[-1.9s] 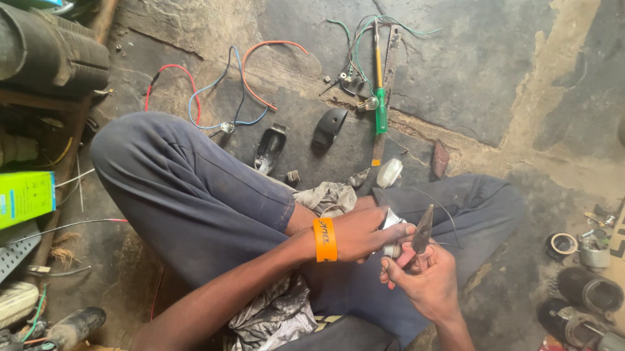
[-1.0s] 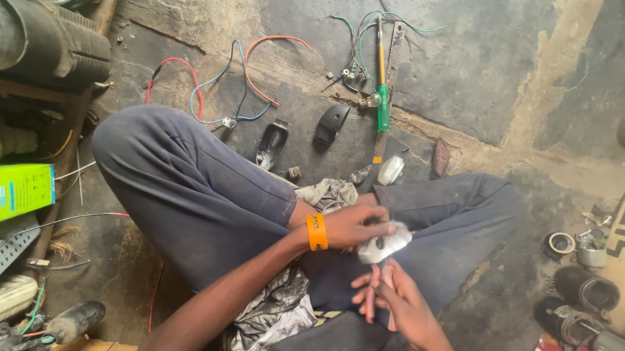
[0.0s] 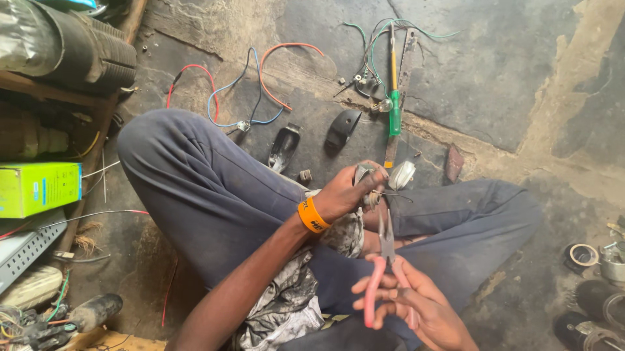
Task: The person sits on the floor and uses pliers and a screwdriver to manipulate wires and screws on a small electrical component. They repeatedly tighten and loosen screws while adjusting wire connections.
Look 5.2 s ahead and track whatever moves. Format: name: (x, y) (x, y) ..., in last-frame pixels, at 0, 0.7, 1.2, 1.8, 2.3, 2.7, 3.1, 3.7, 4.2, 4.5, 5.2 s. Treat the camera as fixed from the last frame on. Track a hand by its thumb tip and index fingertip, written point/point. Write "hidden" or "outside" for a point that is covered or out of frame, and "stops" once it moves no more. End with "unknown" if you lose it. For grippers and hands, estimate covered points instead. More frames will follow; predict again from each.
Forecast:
pink-handled needle-nose pliers: (388, 258) (371, 267) (370, 275) (352, 282) (354, 258) (345, 249) (352, 230) (368, 226) (394, 239) (421, 252) (425, 276)
chrome lamp reflector with wired socket: (367, 185) (369, 201) (360, 198) (346, 202) (355, 189) (348, 184) (349, 198) (361, 193) (365, 200) (378, 220) (404, 183)
left hand: (380, 174)/(387, 179) (367, 173)/(387, 183) (377, 185)/(376, 187) (359, 193)/(364, 186) (364, 178)/(368, 166) (357, 163)/(355, 155) (348, 159)/(355, 164) (356, 162)/(357, 168) (378, 163)/(379, 193) (403, 194)/(381, 234) (410, 171)/(416, 155)
right hand: (401, 271)/(374, 262) (375, 298)/(363, 264) (346, 324)/(369, 309) (352, 299)/(344, 296) (359, 288)/(338, 258) (347, 269)/(334, 243) (346, 247)/(338, 238) (350, 246)/(351, 226) (399, 253)/(400, 249) (429, 258)/(432, 250) (417, 304)/(423, 266)

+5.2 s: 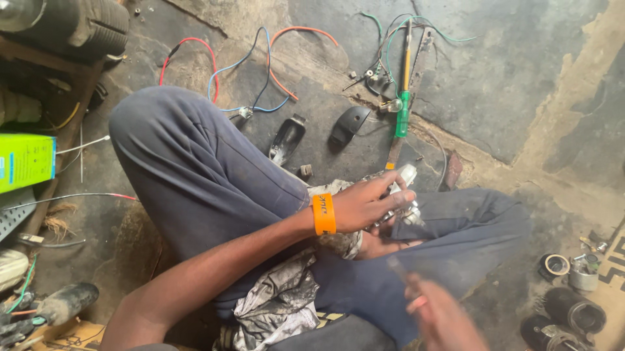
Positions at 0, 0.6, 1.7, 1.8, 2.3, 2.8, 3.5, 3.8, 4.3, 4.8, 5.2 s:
pink-handled needle-nose pliers: (414, 290) (364, 279) stops
chrome lamp reflector with wired socket: (401, 207) (411, 215) (403, 215) (398, 213) (394, 214) (377, 209) (372, 209) (365, 210) (361, 208) (351, 214) (361, 214)
left hand: (410, 198)/(413, 181) (412, 231)/(411, 203) (407, 228)/(407, 201) (403, 228)/(406, 198) (400, 226)/(400, 198) (397, 218)/(377, 196) (390, 219)/(377, 198) (382, 216)/(363, 196) (383, 189)/(361, 190) (381, 187)/(362, 201) (390, 192)/(366, 199)
right hand: (401, 311)/(407, 276) (428, 235)/(417, 221) (412, 236)/(395, 228) (407, 236)/(396, 227) (392, 238)/(390, 227) (380, 236)/(382, 226) (360, 235)/(354, 239) (346, 234)/(342, 234) (365, 224)/(362, 211) (371, 220)/(381, 197) (393, 220)/(384, 213)

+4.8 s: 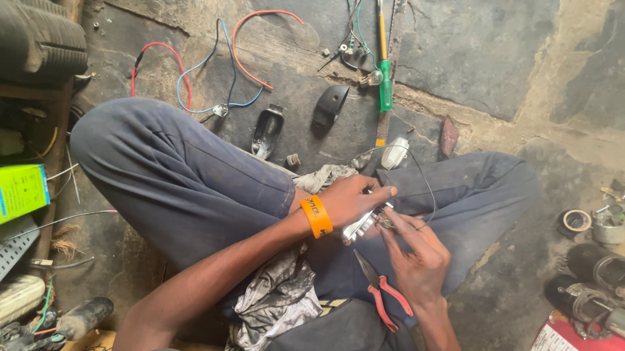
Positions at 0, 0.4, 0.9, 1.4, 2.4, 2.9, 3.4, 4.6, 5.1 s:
chrome lamp reflector with wired socket: (365, 222) (375, 222) (375, 233) (374, 231) (386, 214) (375, 203) (378, 208) (388, 224) (391, 224)
left hand: (393, 194)/(376, 205) (402, 201)/(379, 206) (399, 200)/(379, 209) (392, 197)/(385, 215) (405, 228)/(401, 198) (392, 192)/(381, 192) (396, 201)/(383, 210) (409, 224)/(393, 219) (412, 224)/(403, 216)
right hand: (385, 228)/(393, 206) (407, 225)/(398, 217) (397, 234)/(403, 215) (398, 240)/(405, 221) (388, 225)/(376, 240) (377, 212)/(372, 236) (367, 228)/(370, 240) (378, 252)/(383, 259) (383, 256)/(392, 263)

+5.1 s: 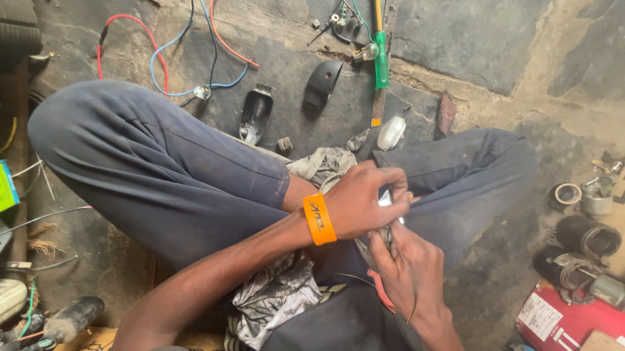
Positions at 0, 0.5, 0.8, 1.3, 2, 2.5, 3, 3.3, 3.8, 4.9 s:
green-handled screwdriver: (380, 39) (380, 39) (380, 39) (380, 39) (380, 39) (380, 39) (380, 39) (380, 39) (382, 30) (440, 236)
chrome lamp reflector with wired socket: (387, 205) (380, 188) (378, 180) (373, 176) (376, 209) (368, 200) (371, 188) (365, 168) (356, 129) (361, 151)
left hand: (409, 203)/(399, 195) (398, 184)/(388, 182) (397, 173)/(392, 167) (391, 175)/(387, 168) (402, 185)/(389, 191) (388, 171)/(382, 179) (390, 156)/(383, 172) (379, 145)/(380, 147) (374, 140)/(372, 118) (371, 179)/(389, 143)
right hand: (379, 237)/(388, 244) (376, 217)/(380, 224) (379, 200)/(376, 224) (367, 213)/(378, 220) (368, 229)/(371, 225) (360, 210)/(363, 212) (380, 302)/(391, 275) (384, 277)/(393, 257) (373, 61)/(391, 36) (451, 256)/(449, 232)

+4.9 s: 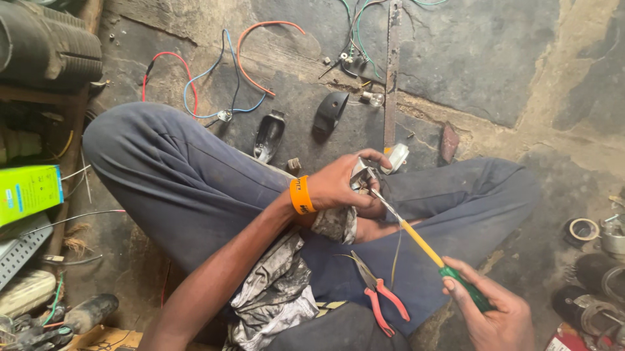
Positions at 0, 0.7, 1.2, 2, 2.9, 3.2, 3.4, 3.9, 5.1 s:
green-handled screwdriver: (436, 261) (431, 260) (431, 263) (417, 314) (415, 287) (417, 273) (423, 278) (409, 290) (399, 292)
chrome lamp reflector with wired socket: (362, 175) (361, 175) (361, 184) (365, 233) (366, 219) (365, 218) (366, 215) stops
left hand: (370, 202)/(389, 169) (370, 200)/(384, 168) (369, 214)/(384, 175) (380, 214)/(369, 228) (374, 203)/(374, 208) (373, 198)/(372, 207) (376, 196)/(378, 198) (375, 196)/(373, 208) (375, 192)/(374, 206)
right hand: (453, 286)/(452, 260) (446, 282)/(444, 255) (445, 288)/(440, 260) (432, 337)/(419, 313) (420, 308)/(419, 285) (427, 310)/(419, 271) (432, 304)/(440, 268) (424, 312)/(411, 293) (414, 306)/(398, 288)

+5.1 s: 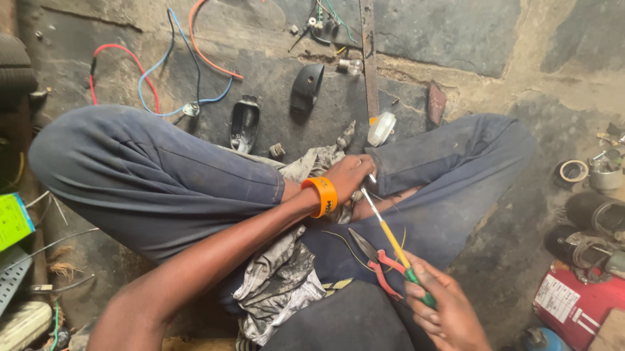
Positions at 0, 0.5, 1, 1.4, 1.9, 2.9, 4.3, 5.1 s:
green-handled screwdriver: (404, 262) (404, 235) (406, 263) (402, 256) (420, 240) (420, 242) (421, 234) (428, 235)
left hand: (368, 165)/(368, 179) (362, 156)/(366, 166) (373, 172)/(374, 177) (364, 163)/(364, 178) (360, 157)/(364, 172) (367, 154)/(369, 167) (363, 149)/(366, 166) (373, 150)/(376, 162)
right hand: (420, 271)/(402, 256) (416, 263)/(416, 237) (426, 274)/(403, 257) (405, 275)/(402, 248) (430, 262)/(438, 228) (448, 263)/(432, 236) (444, 252)/(448, 222) (457, 258)/(443, 231)

